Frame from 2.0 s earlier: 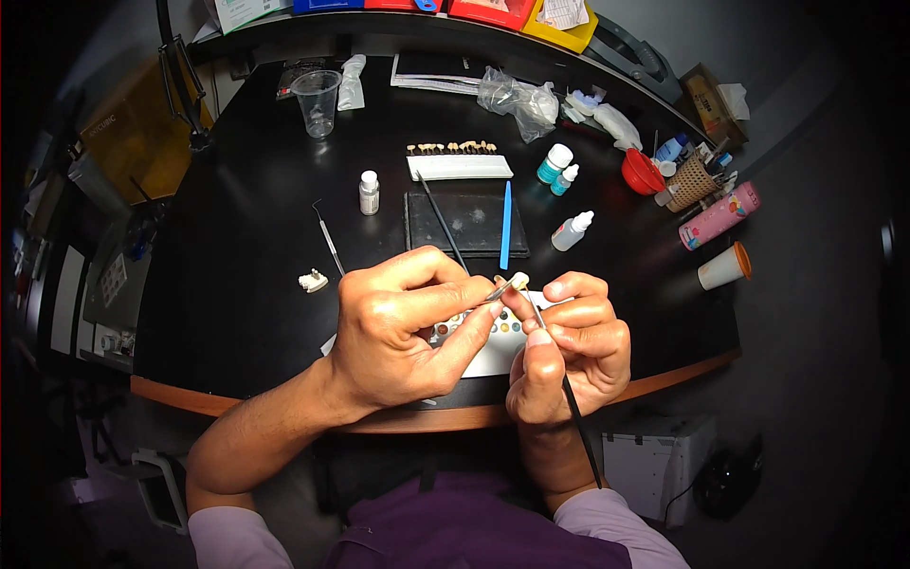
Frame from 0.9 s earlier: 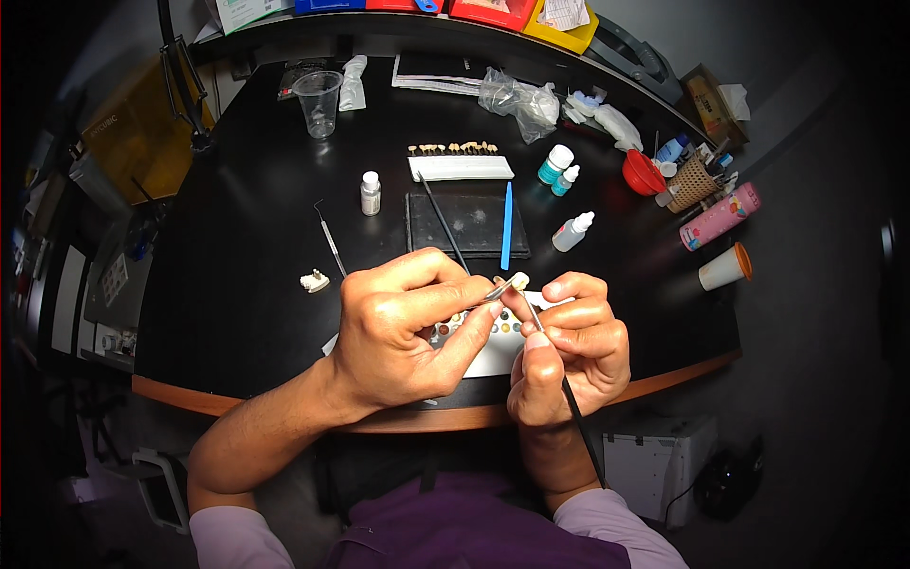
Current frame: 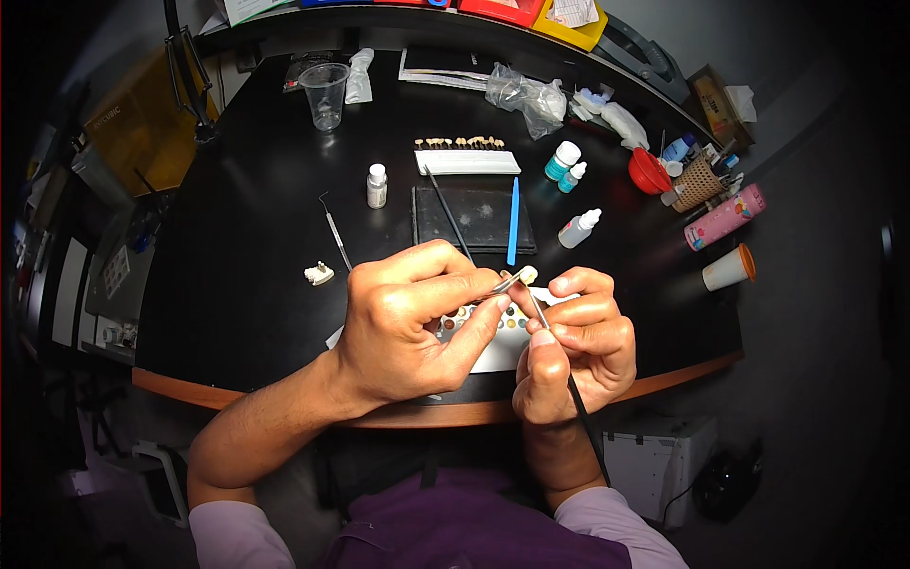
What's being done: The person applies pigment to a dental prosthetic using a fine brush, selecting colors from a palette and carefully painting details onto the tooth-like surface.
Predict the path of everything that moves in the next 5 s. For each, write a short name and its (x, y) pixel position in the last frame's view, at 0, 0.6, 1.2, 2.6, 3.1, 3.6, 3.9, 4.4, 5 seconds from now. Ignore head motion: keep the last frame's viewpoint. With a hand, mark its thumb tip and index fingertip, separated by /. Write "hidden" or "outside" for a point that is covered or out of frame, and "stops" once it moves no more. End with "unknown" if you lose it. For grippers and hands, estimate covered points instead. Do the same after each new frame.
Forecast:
fine black-handled paintbrush: (572, 384) (564, 366) (563, 371) (669, 259) (601, 284) (598, 290) (553, 319) (540, 330) (529, 344)
ivory dental crown: (529, 275) (517, 254) (507, 245) (439, 204) (400, 375) (401, 368) (386, 365) (392, 361) (424, 419)
metal tweezers: (489, 294) (473, 269) (462, 258) (396, 205) (364, 367) (364, 362) (348, 359) (355, 362) (390, 402)
tooth shade tab on a thin stem: (434, 397) (434, 397) (434, 397) (434, 397) (434, 397) (434, 397) (434, 397) (434, 397) (447, 377)
left hand: (496, 299)/(503, 279) (490, 272)/(507, 285) (478, 266)/(486, 276) (408, 212)/(415, 189) (379, 382)/(378, 358) (376, 371)/(379, 360) (367, 371)/(369, 353) (377, 374)/(377, 361) (408, 378)/(415, 364)
right hand: (532, 324)/(554, 332) (525, 310)/(550, 317) (518, 321)/(545, 321) (617, 213)/(626, 208) (559, 244)/(560, 233) (568, 249)/(537, 250) (513, 286)/(499, 291) (484, 312)/(483, 311) (460, 363)/(455, 350)

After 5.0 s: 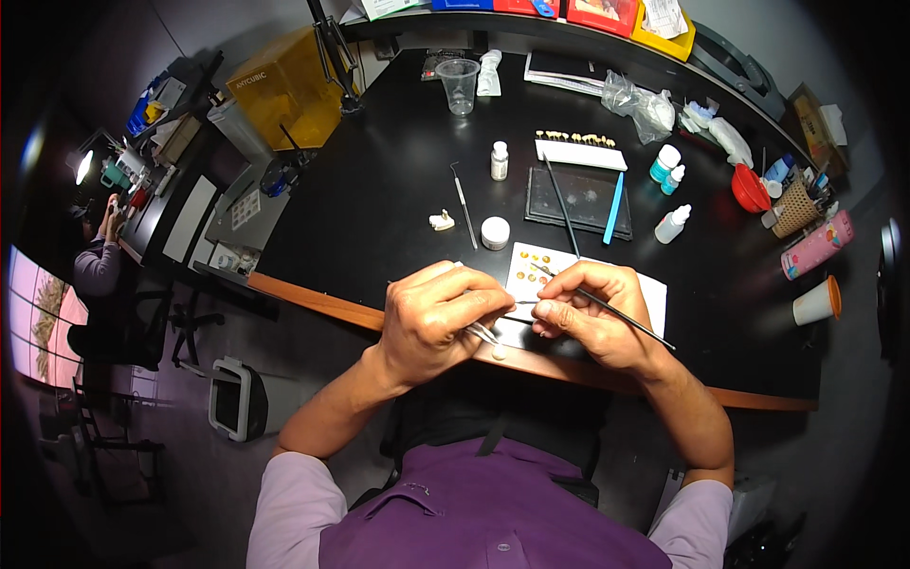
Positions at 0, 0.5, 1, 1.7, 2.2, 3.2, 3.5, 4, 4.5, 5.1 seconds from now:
fine black-handled paintbrush: (604, 304) (623, 290) (472, 432) (473, 400) (477, 405) (495, 422) (623, 274) (658, 235) (643, 241) (649, 242)
ivory dental crown: (499, 351) (468, 296) (385, 349) (392, 387) (401, 393) (375, 388) (417, 290) (561, 178) (550, 183) (548, 178)
metal tweezers: (473, 329) (436, 299) (359, 352) (372, 384) (380, 388) (354, 382) (392, 278) (537, 166) (526, 171) (522, 168)
tooth shade tab on a thin stem: (525, 302) (546, 279) (402, 425) (412, 396) (416, 399) (426, 414) (530, 263) (599, 186) (580, 189) (581, 193)
left hand: (495, 314)/(503, 297) (449, 309)/(459, 281) (363, 354)/(365, 316) (374, 385)/(380, 377) (382, 391)/(388, 381) (358, 382)/(367, 370) (390, 281)/(403, 268) (540, 174)/(548, 163) (531, 177)/(539, 165) (528, 174)/(535, 164)
right hand: (542, 308)/(540, 297) (559, 279)/(564, 272) (427, 426)/(429, 423) (427, 400)/(433, 393) (434, 401)/(441, 396) (456, 418)/(461, 419) (552, 263)/(565, 259) (611, 196)/(617, 199) (591, 206)/(598, 205) (594, 209)/(601, 209)

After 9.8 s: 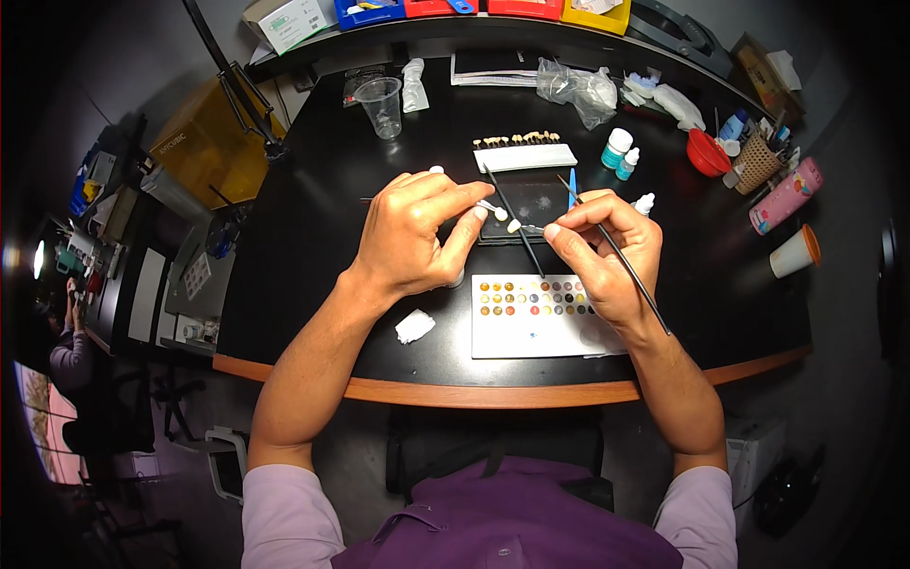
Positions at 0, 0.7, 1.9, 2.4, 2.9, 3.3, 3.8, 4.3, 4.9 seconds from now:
fine black-handled paintbrush: (623, 259) (619, 257) (634, 291) (631, 296) (635, 311) (629, 315) (617, 327) (627, 320) (626, 320)
ivory dental crown: (500, 213) (501, 224) (541, 210) (547, 214) (544, 210) (550, 213) (551, 219) stops
metal tweezers: (472, 202) (470, 212) (499, 216) (500, 231) (501, 233) (507, 235) (510, 244) stops
left hand: (474, 210)/(486, 190) (469, 218)/(486, 195) (508, 214)/(525, 179) (515, 235)/(530, 208) (524, 238)/(531, 224) (529, 243)/(542, 224) (529, 254)/(543, 233) stops
right hand: (549, 232)/(559, 226) (553, 234)/(560, 230) (596, 261)/(600, 240) (584, 266)/(602, 242) (588, 266)/(607, 262) (580, 272)/(603, 277) (572, 276)/(600, 287) (575, 269)/(606, 275) (574, 274)/(605, 280)

